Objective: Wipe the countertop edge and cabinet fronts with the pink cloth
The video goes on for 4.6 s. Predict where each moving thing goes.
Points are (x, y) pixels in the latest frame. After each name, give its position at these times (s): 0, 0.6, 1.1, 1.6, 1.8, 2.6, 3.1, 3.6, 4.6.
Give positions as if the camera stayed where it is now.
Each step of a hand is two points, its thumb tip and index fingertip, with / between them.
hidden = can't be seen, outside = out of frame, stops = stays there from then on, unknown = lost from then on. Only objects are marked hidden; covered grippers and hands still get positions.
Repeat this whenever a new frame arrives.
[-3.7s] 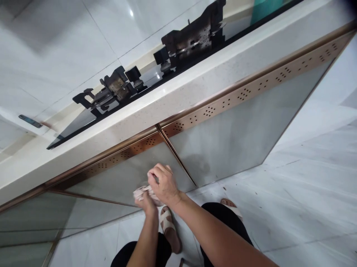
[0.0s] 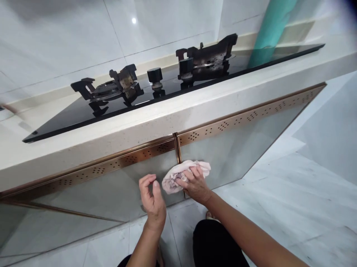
pink cloth: (185, 174) (189, 168) (192, 163) (141, 176) (164, 191) (171, 171) (178, 188) (135, 170) (162, 161)
left hand: (154, 183)/(155, 180) (145, 184)/(147, 180) (129, 186)/(133, 182) unknown

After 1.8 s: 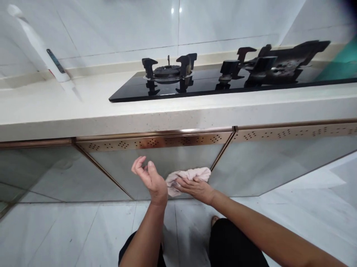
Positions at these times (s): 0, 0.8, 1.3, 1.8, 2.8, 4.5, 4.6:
pink cloth: (187, 179) (209, 161) (205, 180) (180, 150) (215, 147) (242, 146) (222, 146)
left hand: (150, 164)/(146, 159) (166, 165)/(166, 161) (165, 164)/(164, 158) (153, 167)/(144, 154) (151, 166)/(143, 154) (164, 165)/(154, 151) (163, 166)/(152, 152)
right hand: (190, 187)/(176, 188) (199, 170)/(197, 164) (206, 186)/(196, 182) (166, 166)/(166, 151) (190, 162)/(198, 144) (216, 156)/(230, 140) (209, 157)/(220, 141)

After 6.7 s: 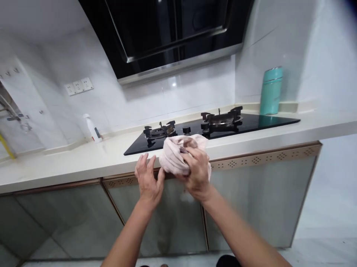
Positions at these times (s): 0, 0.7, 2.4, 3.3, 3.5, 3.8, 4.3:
pink cloth: (183, 154) (168, 160) (169, 160) (119, 176) (149, 169) (183, 162) (122, 176)
left hand: (160, 169)/(155, 158) (153, 159)/(155, 158) (181, 163)/(173, 144) (126, 171)/(119, 160) (159, 169)/(151, 156) (191, 164)/(186, 148) (125, 176)/(119, 160)
right hand: (176, 168)/(179, 155) (152, 147)/(154, 142) unknown

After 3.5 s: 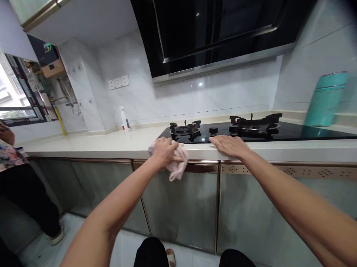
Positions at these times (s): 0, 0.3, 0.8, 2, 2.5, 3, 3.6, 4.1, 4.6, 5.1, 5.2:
pink cloth: (173, 158) (207, 158) (149, 160) (161, 159) (161, 156) (212, 156) (199, 155) (261, 155) (265, 155) (197, 156) (211, 157)
left hand: (183, 160)/(176, 147) (215, 160)/(211, 146) (152, 160)/(148, 147) (167, 160)/(164, 145) (169, 155)/(164, 144) (222, 156)/(217, 139) (184, 152)/(178, 139) (180, 149)/(172, 146) (180, 148)/(174, 147) (176, 147)/(172, 147) (176, 148)/(172, 146)

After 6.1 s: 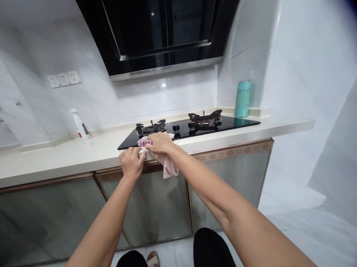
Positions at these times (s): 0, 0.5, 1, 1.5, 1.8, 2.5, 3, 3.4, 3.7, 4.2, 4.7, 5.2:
pink cloth: (162, 154) (221, 140) (221, 141) (159, 152) (161, 151) (154, 156) (117, 165) (165, 158) (170, 155) (137, 157) (134, 156) (107, 141)
left hand: (144, 151)/(140, 150) (142, 151)/(140, 149) (145, 148)/(141, 150) (146, 150)/(136, 141) (155, 154)/(146, 140) (162, 156)/(156, 143) (130, 153)/(122, 148) (181, 155)/(173, 141) (180, 146)/(171, 138) (135, 145)/(130, 142) (134, 165)/(130, 151) (112, 140)/(109, 134)
right hand: (148, 144)/(150, 142) (212, 128)/(212, 129) (205, 130)/(207, 131) (139, 135)/(142, 142) (171, 127)/(174, 136) (182, 137)/(181, 137) (180, 137)/(180, 137) unknown

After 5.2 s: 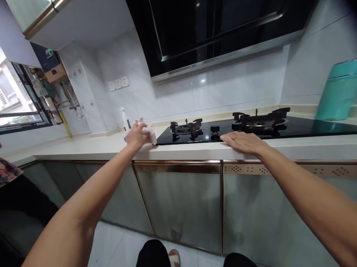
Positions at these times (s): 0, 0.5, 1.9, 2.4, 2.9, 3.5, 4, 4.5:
pink cloth: (145, 135) (159, 144) (158, 149) (207, 148) (144, 152) (178, 147) (195, 145) (149, 146)
left hand: (149, 135)/(147, 129) (164, 141)/(156, 136) (158, 147)/(153, 144) (210, 160)/(205, 140) (139, 163)/(136, 147) (184, 148)/(178, 139) (191, 146)/(185, 139) (148, 142)/(141, 144)

